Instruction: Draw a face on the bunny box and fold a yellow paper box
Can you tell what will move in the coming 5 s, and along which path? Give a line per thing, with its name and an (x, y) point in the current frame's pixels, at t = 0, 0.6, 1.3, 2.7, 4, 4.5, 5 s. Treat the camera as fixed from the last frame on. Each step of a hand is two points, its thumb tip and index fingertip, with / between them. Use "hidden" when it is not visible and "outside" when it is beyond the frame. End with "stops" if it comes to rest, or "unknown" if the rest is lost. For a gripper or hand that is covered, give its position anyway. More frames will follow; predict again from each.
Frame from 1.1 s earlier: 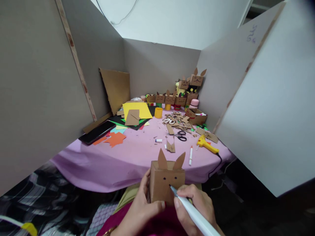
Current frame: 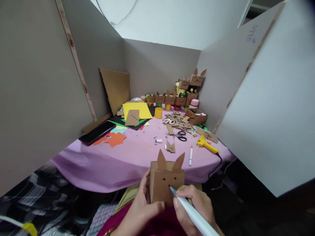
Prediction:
cardboard bunny box: (167, 185) (167, 184) (167, 184) (167, 184) (160, 176) stops
thick white marker with blue end: (195, 214) (198, 215) (196, 214) (197, 214) (181, 158) (176, 157) (176, 157)
left hand: (164, 202)/(155, 169) (163, 201)/(157, 169) (163, 200)/(157, 169) (162, 202)/(156, 169) (156, 187)/(151, 168) (155, 188)/(149, 165) unknown
right hand: (179, 200)/(178, 200) (182, 202)/(181, 201) (180, 200)/(179, 198) (180, 200)/(181, 199) (186, 151)/(181, 147) (194, 154)/(187, 151) (191, 158)/(191, 155)

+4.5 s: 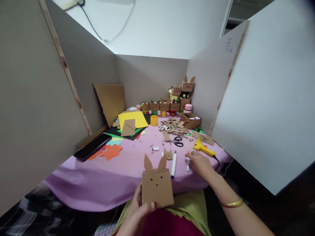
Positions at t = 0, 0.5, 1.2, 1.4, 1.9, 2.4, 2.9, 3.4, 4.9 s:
cardboard bunny box: (157, 188) (158, 188) (158, 188) (157, 189) (158, 189) (156, 189) (156, 194) stops
thick white marker with blue end: (174, 165) (174, 165) (174, 165) (174, 165) (172, 166) (186, 167) (196, 220) stops
right hand: (191, 160)/(185, 157) (189, 164)/(188, 161) (192, 162)/(187, 162) (192, 162)/(186, 162) (179, 162)/(173, 159) (186, 163)/(181, 159) (188, 212)/(183, 210) stops

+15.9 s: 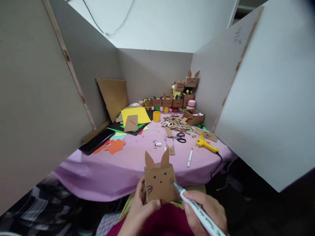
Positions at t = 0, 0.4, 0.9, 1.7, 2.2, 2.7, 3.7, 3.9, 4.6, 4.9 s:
thick white marker with blue end: (198, 210) (198, 212) (201, 211) (202, 213) (199, 213) (204, 215) (182, 216) (182, 216) (179, 219) (180, 217)
left hand: (159, 198)/(148, 172) (160, 197)/(148, 171) (160, 198)/(149, 171) (160, 198)/(149, 171) (160, 197)/(149, 172) (158, 194)/(149, 172) (164, 201)/(155, 174) stops
right hand: (188, 204)/(184, 198) (186, 203)/(182, 196) (188, 200)/(185, 193) (189, 202)/(186, 194) (187, 205)/(183, 198) (193, 203)/(189, 197) (173, 208)/(166, 206) (173, 208)/(166, 204) (170, 208)/(164, 210) (171, 208)/(165, 207)

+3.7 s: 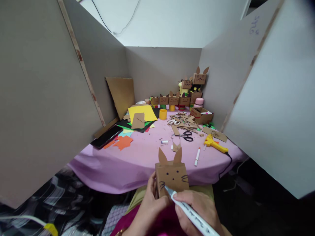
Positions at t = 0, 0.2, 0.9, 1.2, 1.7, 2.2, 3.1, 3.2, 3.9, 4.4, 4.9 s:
right hand: (183, 203)/(176, 201) (182, 204)/(176, 199) (178, 204)/(173, 204) (179, 204)/(174, 202) (181, 203)/(176, 201) (177, 201)/(171, 201) (180, 203)/(174, 198) (181, 203)/(175, 198) (180, 207)/(174, 207) (180, 206)/(174, 208) (181, 203)/(175, 201)

